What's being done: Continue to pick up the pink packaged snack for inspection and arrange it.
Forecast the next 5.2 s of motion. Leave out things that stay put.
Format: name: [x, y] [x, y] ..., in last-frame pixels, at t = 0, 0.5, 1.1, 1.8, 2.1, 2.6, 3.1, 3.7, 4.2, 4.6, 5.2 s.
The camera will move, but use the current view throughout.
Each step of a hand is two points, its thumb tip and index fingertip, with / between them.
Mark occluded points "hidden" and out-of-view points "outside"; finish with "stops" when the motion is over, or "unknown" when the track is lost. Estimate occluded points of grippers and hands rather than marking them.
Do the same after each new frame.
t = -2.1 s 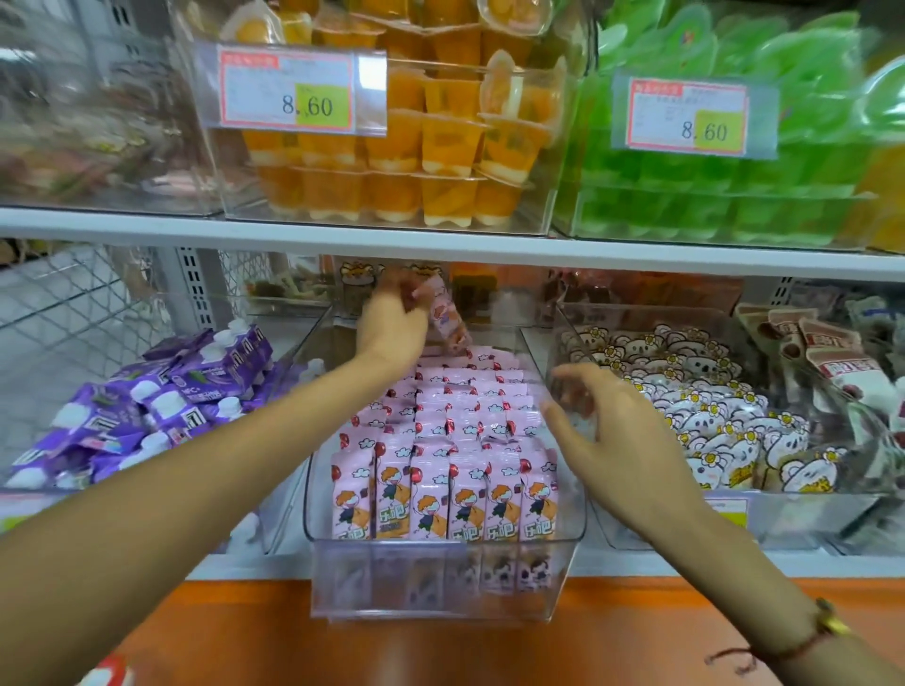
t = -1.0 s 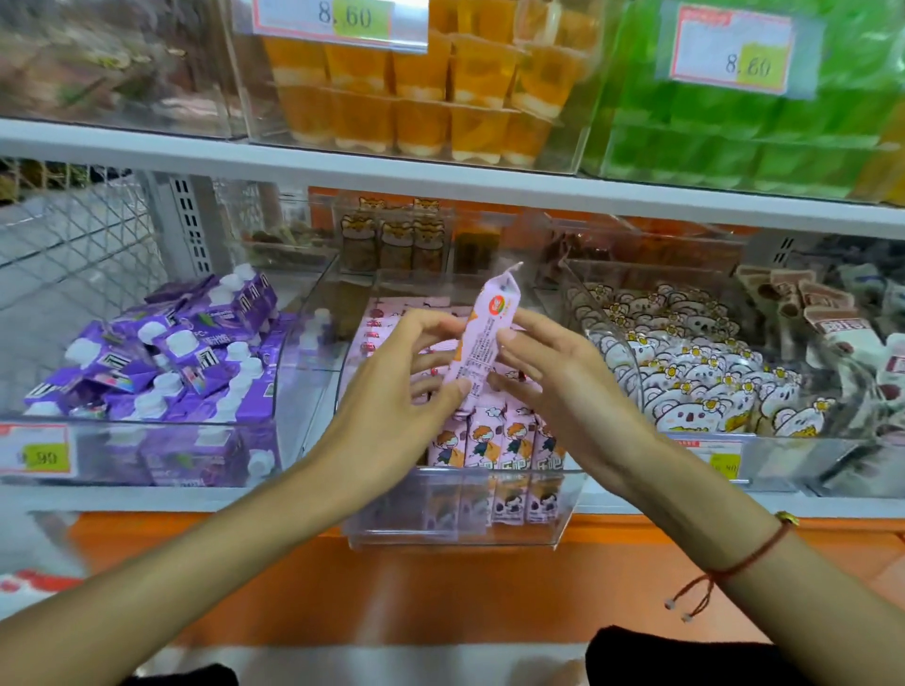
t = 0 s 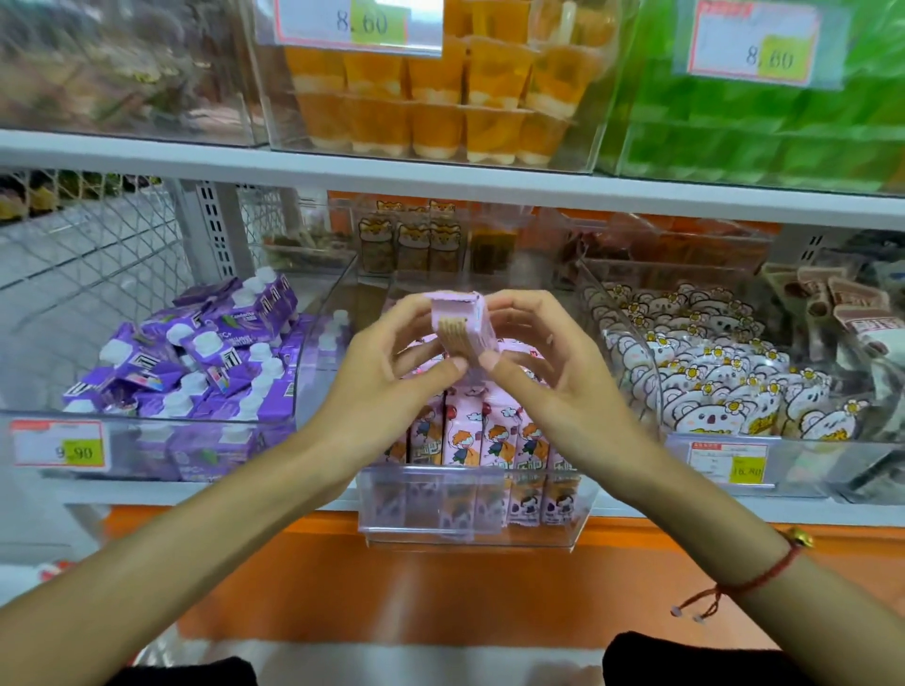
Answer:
pink cartoon snack packet: [464, 331] [464, 320] [462, 317] [469, 282] [470, 283] hidden hidden hidden hidden hidden hidden
pink cartoon snack packet: hidden hidden hidden hidden hidden hidden hidden [455, 296] [496, 344] [484, 333] [491, 331]
left hand: [465, 366]/[472, 309] [456, 322]/[420, 274] [439, 316]/[429, 308] [482, 282]/[460, 261] [477, 289]/[478, 260] [481, 307]/[475, 311] [489, 305]/[481, 307] [427, 245]/[430, 244] [447, 339]/[460, 295] [500, 357]/[479, 313] [499, 361]/[486, 312]
right hand: [481, 355]/[471, 313] [483, 339]/[485, 312] [503, 341]/[518, 304] [488, 409]/[481, 376] [492, 410]/[482, 377] [579, 357]/[580, 322] [573, 367]/[574, 342] [539, 324]/[540, 300] [482, 334]/[473, 328] [489, 327]/[468, 323] [496, 318]/[499, 305]

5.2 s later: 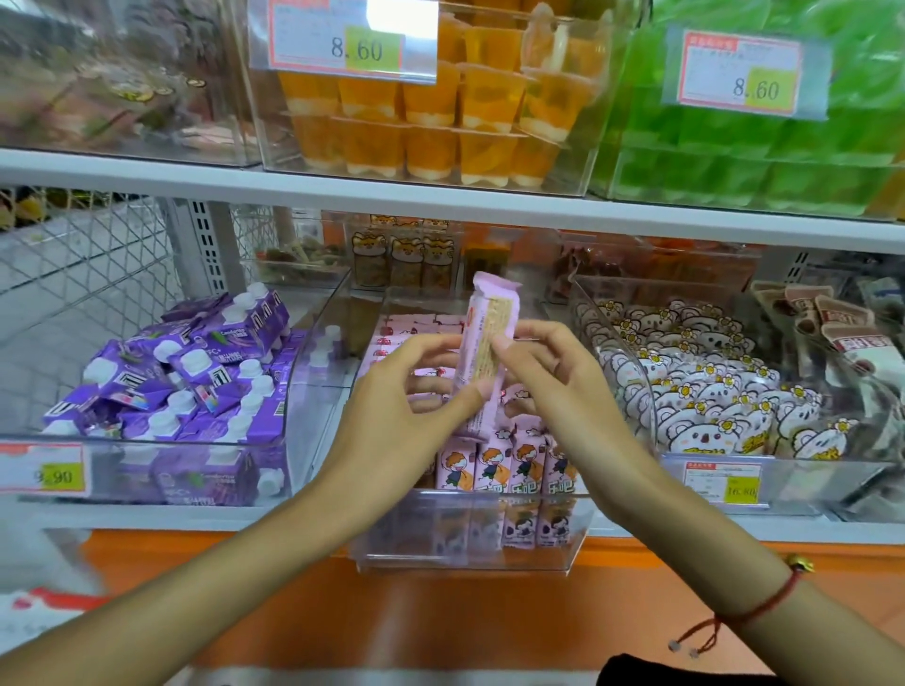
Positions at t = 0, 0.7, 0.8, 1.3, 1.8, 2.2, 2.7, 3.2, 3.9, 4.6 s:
pink cartoon snack packet: [485, 354] [487, 384] [489, 395] [468, 357] [490, 336] [444, 299] [469, 313] [477, 313] hidden hidden
left hand: [493, 384]/[480, 334] [484, 371]/[484, 367] [486, 370]/[490, 391] [479, 379]/[469, 340] [480, 378]/[466, 308] [432, 334]/[418, 290] [473, 326]/[466, 293] [481, 314]/[479, 290] [482, 323]/[474, 320] [461, 318]/[468, 302]
right hand: [490, 341]/[493, 327] [493, 358]/[489, 353] [491, 359]/[484, 374] [481, 399]/[475, 335] [531, 334]/[529, 314] [502, 384]/[511, 341] [474, 436]/[462, 392] [485, 425]/[465, 395] [569, 383]/[564, 337] [467, 373]/[457, 331]

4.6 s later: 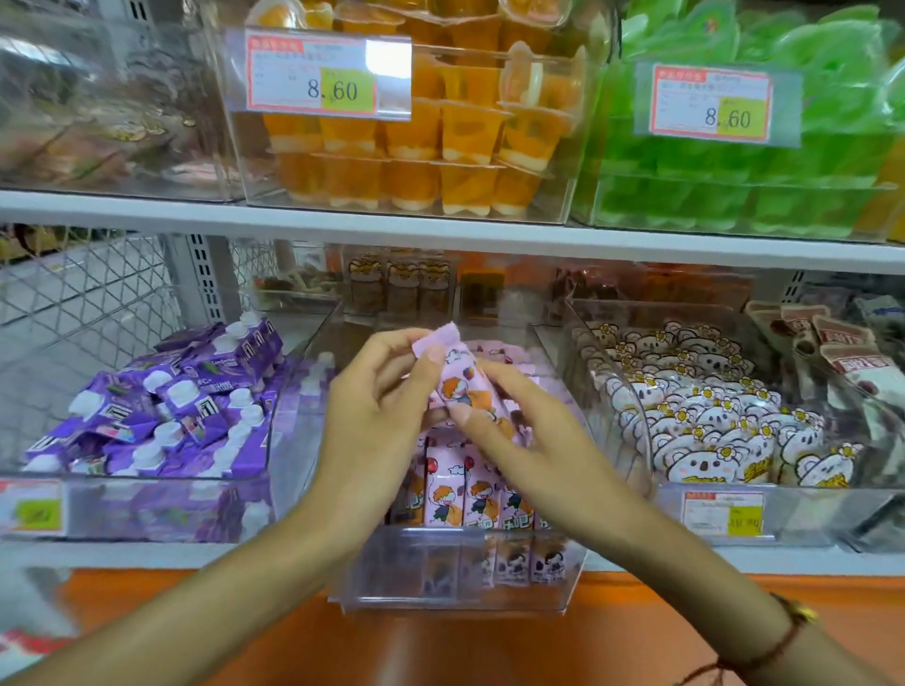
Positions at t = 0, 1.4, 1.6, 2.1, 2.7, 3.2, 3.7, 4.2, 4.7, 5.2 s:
pink cartoon snack packet: [464, 385] [470, 413] [467, 381] [439, 359] [488, 363] [422, 315] [448, 339] hidden hidden hidden
left hand: [441, 348]/[449, 332] [470, 385]/[486, 423] [467, 400]/[472, 370] [457, 395]/[435, 360] [451, 384]/[435, 296] [408, 323]/[397, 284] [447, 339]/[459, 299] [463, 352]/[461, 364] [473, 370]/[473, 375] [371, 297]/[369, 304]
right hand: [449, 404]/[439, 361] [473, 375]/[474, 381] [472, 391]/[479, 344] [447, 428]/[467, 327] [531, 344]/[517, 359] [474, 378]/[465, 346] [460, 391]/[447, 377] [453, 474]/[445, 418] [458, 476]/[447, 417] [462, 448]/[454, 408]

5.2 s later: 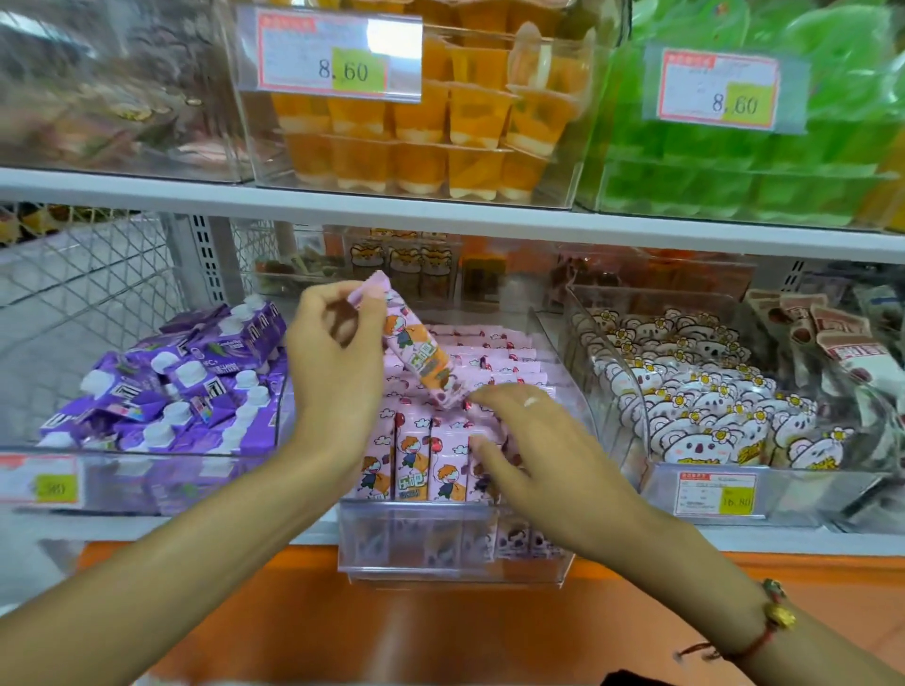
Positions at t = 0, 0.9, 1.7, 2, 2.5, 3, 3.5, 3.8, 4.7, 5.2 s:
pink cartoon snack packet: [410, 339] [464, 357] [473, 394] [480, 371] [445, 337] [461, 348] [435, 314] [467, 325] hidden hidden
left hand: [379, 278]/[377, 286] [480, 405]/[452, 356] [473, 373]/[479, 381] [466, 404]/[471, 354] [451, 354]/[438, 339] [437, 330]/[427, 273] [422, 317]/[384, 299] [468, 325]/[441, 303] [492, 366]/[487, 363] [494, 362]/[487, 360]
right hand: [467, 427]/[458, 389] [466, 372]/[463, 373] [478, 367]/[476, 376] [476, 401]/[479, 352] [463, 399]/[475, 347] [502, 366]/[477, 351] [489, 390]/[507, 325] [456, 454]/[451, 399] [472, 442]/[450, 411] [473, 506]/[459, 432]

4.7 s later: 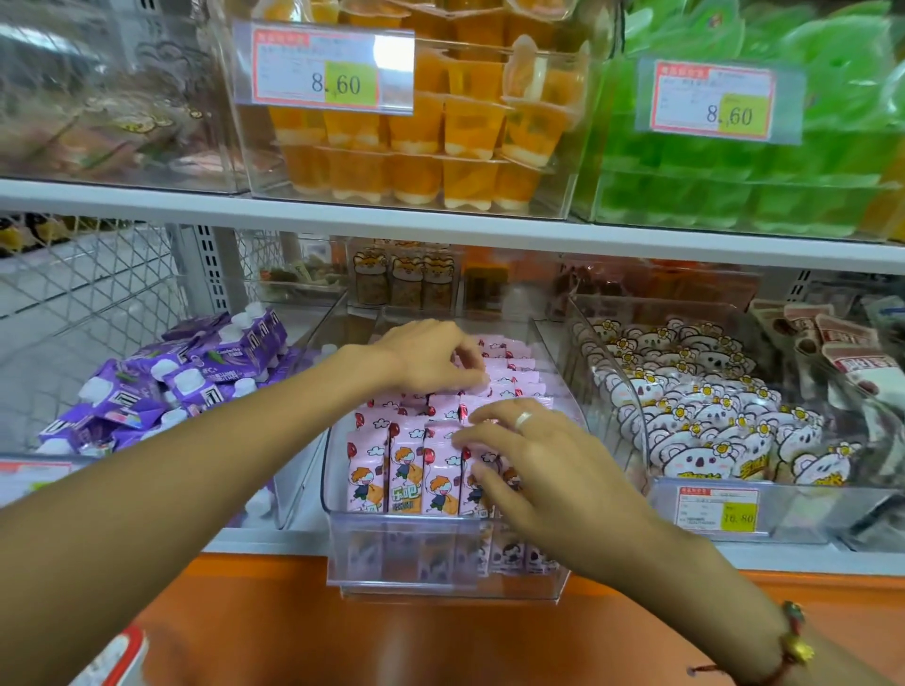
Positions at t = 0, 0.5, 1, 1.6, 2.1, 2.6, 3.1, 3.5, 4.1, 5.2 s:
pink cartoon snack packet: hidden hidden [436, 336] [452, 409] [464, 382] [460, 382] [453, 390] [452, 397] [458, 364] [468, 359]
left hand: [490, 376]/[485, 373] [491, 372]/[484, 370] [416, 291]/[419, 294] [418, 364]/[420, 326] [453, 403]/[443, 363] [461, 397]/[463, 364] [449, 422]/[454, 363] [444, 433]/[455, 373] [446, 414]/[429, 309] [484, 366]/[472, 347]
right hand: [465, 454]/[444, 422] [463, 521]/[453, 444] [462, 489]/[449, 443] [446, 386]/[451, 376] [481, 370]/[452, 356] [475, 382]/[470, 370] [461, 424]/[457, 379] [469, 426]/[465, 397] [506, 378]/[496, 352] [458, 427]/[455, 404]

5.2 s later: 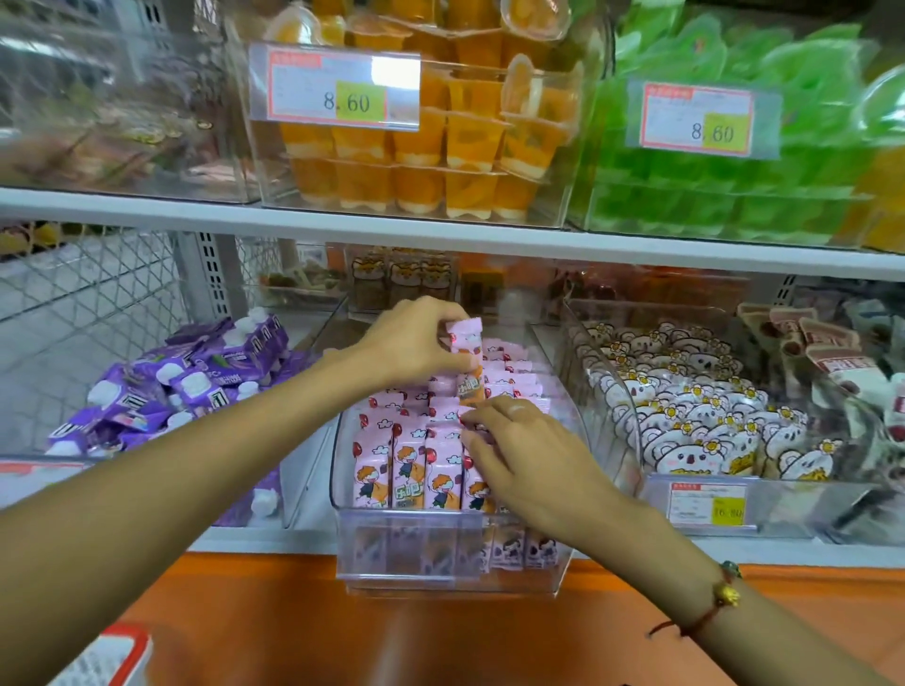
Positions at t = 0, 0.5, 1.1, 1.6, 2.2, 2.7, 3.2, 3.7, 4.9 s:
pink cartoon snack packet: hidden hidden [462, 364] [438, 381] [473, 381] [465, 398] [480, 409] [468, 396] [580, 345]
left hand: [484, 368]/[472, 349] [482, 381]/[475, 392] [449, 317]/[453, 312] [413, 339]/[422, 326] [484, 428]/[466, 375] [483, 425]/[469, 370] [476, 398]/[494, 413] [462, 431]/[459, 378] [489, 372]/[490, 362]
right hand: [460, 426]/[455, 405] [470, 470]/[454, 421] [468, 461]/[455, 418] [455, 403]/[439, 371] [464, 388]/[469, 387] [491, 378]/[499, 376] [499, 373]/[497, 374] [493, 390]/[476, 362] [588, 322]/[585, 326]

